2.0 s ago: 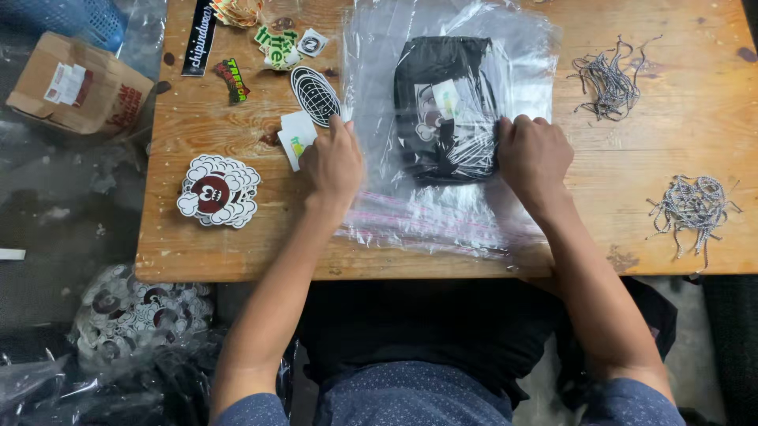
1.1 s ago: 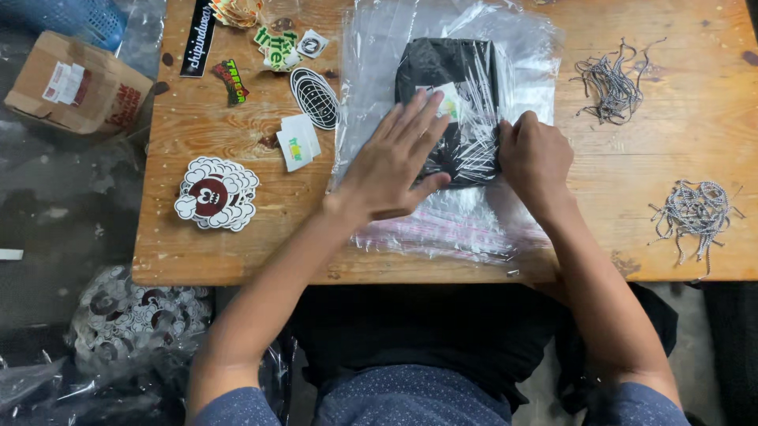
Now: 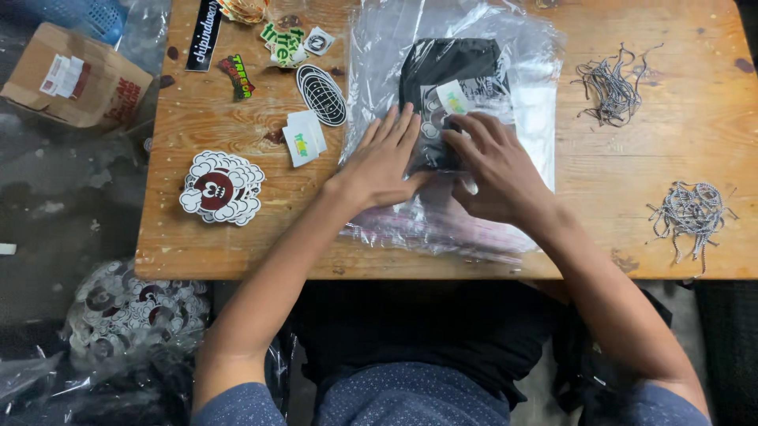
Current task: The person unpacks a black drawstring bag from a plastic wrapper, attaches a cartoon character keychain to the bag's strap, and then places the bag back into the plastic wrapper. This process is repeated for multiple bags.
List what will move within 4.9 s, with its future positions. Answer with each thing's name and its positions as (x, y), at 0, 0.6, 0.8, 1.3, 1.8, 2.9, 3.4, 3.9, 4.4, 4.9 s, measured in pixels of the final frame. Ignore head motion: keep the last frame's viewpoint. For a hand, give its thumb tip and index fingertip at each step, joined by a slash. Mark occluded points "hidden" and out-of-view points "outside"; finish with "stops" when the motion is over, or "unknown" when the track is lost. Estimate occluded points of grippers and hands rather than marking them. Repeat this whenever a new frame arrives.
black pouch in clear plastic wrapper: (455, 106) (586, 95) (544, 186) (298, 241) outside outside outside hidden hidden hidden
black pouch with anime eyes print: hidden (611, 341) hidden hidden hidden hidden hidden hidden (655, 359) (646, 359)
left hand: (433, 181)/(418, 120) (438, 99)/(415, 60) (467, 167)/(460, 146) (228, 267)/(214, 243) outside outside (117, 372)/(83, 353) (556, 288)/(572, 266) (649, 342)/(650, 315) (634, 329)/(630, 292)
right hand: (459, 181)/(443, 134) (667, 104)/(663, 96) (620, 197)/(605, 180) (408, 178)/(393, 171) (49, 412)/(70, 379) outside (154, 341)/(131, 316) (651, 263)/(666, 247) (630, 391)/(655, 411) (622, 394)/(639, 409)

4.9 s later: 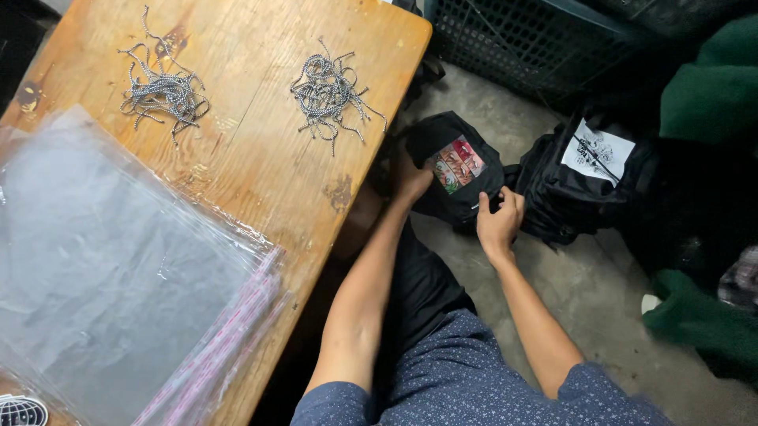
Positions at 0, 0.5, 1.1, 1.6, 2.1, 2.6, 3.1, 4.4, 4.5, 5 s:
black pouch with anime eyes print: (457, 168) (516, 148) (70, 290) (101, 336) (106, 328) (113, 324) (82, 321) (108, 346) (122, 334) (62, 325)
left hand: (432, 158)/(404, 137) (451, 161)/(426, 130) outside (57, 394)/outside (89, 347)/(30, 325) (100, 346)/(42, 322) (33, 369)/outside (81, 391)/(16, 374) (11, 395)/(69, 332) outside/(9, 382)
right hand: (484, 195)/(502, 188) (568, 183)/(590, 171) (156, 200)/(137, 174) (67, 309)/(30, 273) (76, 348)/(32, 317) (83, 347)/(42, 317) (10, 278)/(28, 274) outside outside outside

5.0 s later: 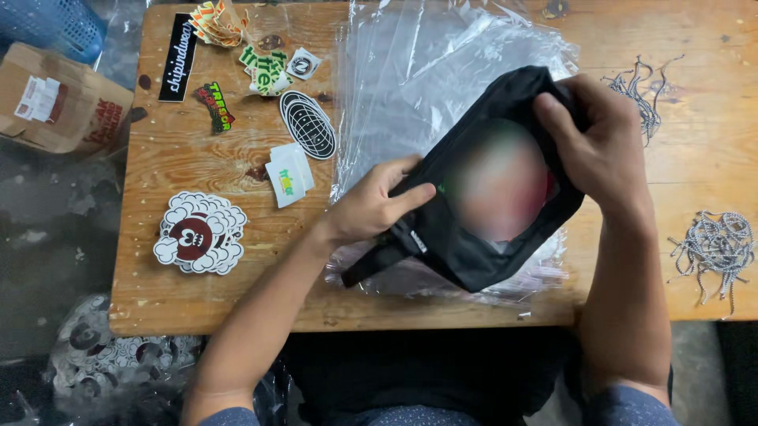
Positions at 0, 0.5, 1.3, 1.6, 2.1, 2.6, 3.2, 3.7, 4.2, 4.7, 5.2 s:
black pouch with anime eyes print: (491, 181) (483, 185) (488, 158) (459, 108) (442, 141) stops
thin black-and-white string: hidden hidden hidden hidden hidden hidden hidden outside (687, 237) (533, 176) (312, 273)
left hand: (437, 187)/(451, 175) (429, 174)/(401, 199) (419, 166)/(403, 193) (401, 132)/(418, 149) (405, 166)/(364, 143) (571, 205)/(560, 184) (697, 235)/(683, 226) outside outside (537, 208)/(534, 201) (293, 254)/(285, 241)
right hand: (541, 98)/(550, 113) (510, 107)/(558, 128) (582, 71)/(606, 33) (490, 113)/(512, 99) (493, 126)/(511, 137) (663, 160)/(666, 165) (715, 213)/(716, 212) outside (649, 293)/(628, 298) (533, 196)/(525, 189) (278, 162)/(290, 176)

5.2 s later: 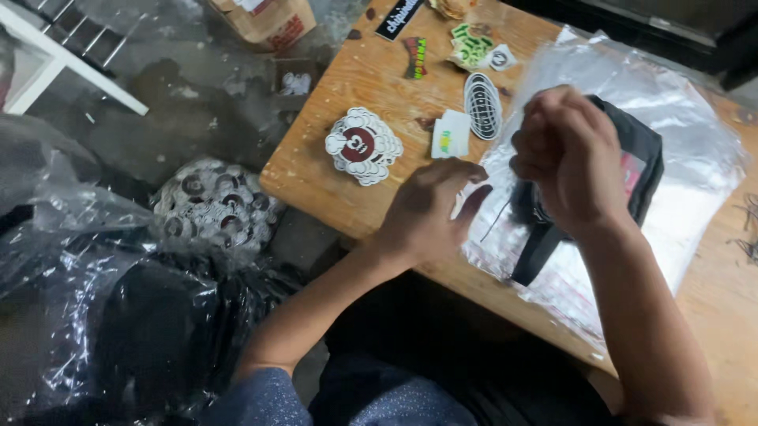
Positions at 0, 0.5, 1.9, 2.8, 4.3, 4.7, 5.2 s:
thin black-and-white string: (502, 211) hidden (657, 188) (650, 208) (679, 213) (667, 215) (653, 218)
cartoon skull-and-crossbones tag: hidden (358, 143) (627, 167) (631, 189) (631, 206) (642, 202) (624, 245)
left hand: (490, 190)/(486, 178) (321, 165)/(317, 158) (622, 171)/(619, 183) (619, 192)/(642, 183) (606, 210)/(638, 199) (531, 243)/(588, 217) (585, 223)/(558, 223)
right hand: (539, 113)/(545, 127) (359, 157)/(383, 131) (658, 177)/(660, 180) (635, 200)/(640, 199) (753, 204)/(744, 199) (620, 226)/(625, 217) (595, 230)/(600, 226)

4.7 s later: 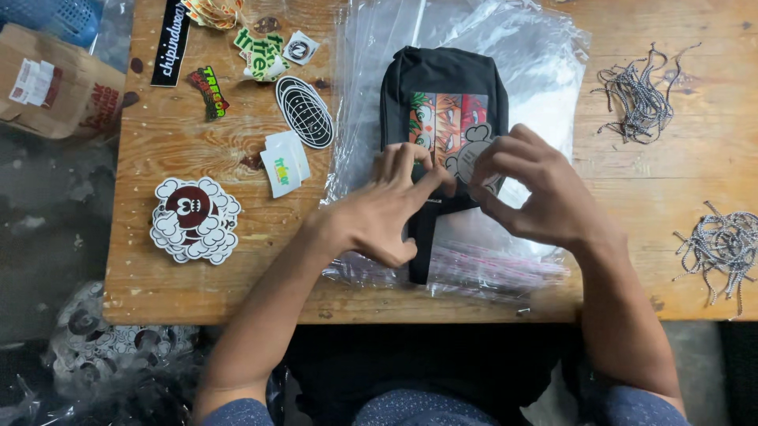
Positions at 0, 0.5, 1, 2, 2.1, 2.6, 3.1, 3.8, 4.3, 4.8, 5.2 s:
thin black-and-white string: (506, 160) (494, 169) (483, 179) (476, 172) (476, 171) (459, 183) (428, 214) (421, 242) (428, 256) (432, 230) (429, 226)
cartoon skull-and-crossbones tag: (476, 159) (483, 207) (469, 194) (495, 171) (485, 175) (458, 220) (444, 283) (440, 286) (444, 267) (448, 248) (449, 244)
left hand: (405, 242)/(447, 186) (442, 198)/(417, 212) (414, 184)/(408, 193) (432, 155)/(428, 173) (435, 158)/(428, 175) (441, 177)/(440, 192) (449, 161)/(449, 173) (447, 183)/(456, 191) (443, 182)/(455, 185) (434, 179)/(450, 178) (432, 178)/(449, 174)
right hand: (468, 192)/(468, 182) (451, 204)/(453, 199) (508, 184)/(486, 185) (531, 141)/(524, 149) (525, 138)/(519, 144) (526, 161)/(514, 156) (491, 155)/(482, 165) (445, 334)/(432, 287) (441, 260)/(444, 256) (440, 247)/(436, 254) (425, 251)/(421, 247)

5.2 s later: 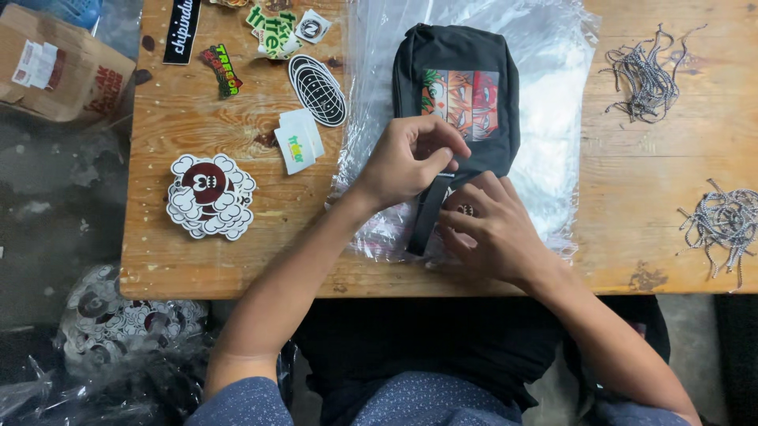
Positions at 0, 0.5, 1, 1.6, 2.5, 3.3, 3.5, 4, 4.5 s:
thin black-and-white string: (445, 199) (457, 181) (466, 161) (461, 165) (458, 165) (463, 169) (466, 169) (463, 167) (457, 171)
cartoon skull-and-crossbones tag: (464, 217) (471, 213) (481, 202) (482, 203) (476, 204) (475, 203) (474, 204) (477, 201) (474, 208)
left hand: (449, 152)/(466, 147) (459, 143)/(463, 126) (456, 135)/(462, 129) (457, 135)/(445, 134) (453, 147)/(463, 147) (464, 151)/(469, 152) (465, 153)/(473, 151) (463, 148)/(469, 148) (459, 152)/(457, 159)
right hand: (440, 225)/(437, 220) (482, 187)/(479, 181) (464, 136)/(464, 123) (464, 148)/(460, 134) (471, 144)/(463, 147) (472, 151)/(471, 165) (471, 147)/(472, 165) (465, 154)/(467, 151) (474, 147)/(467, 159)

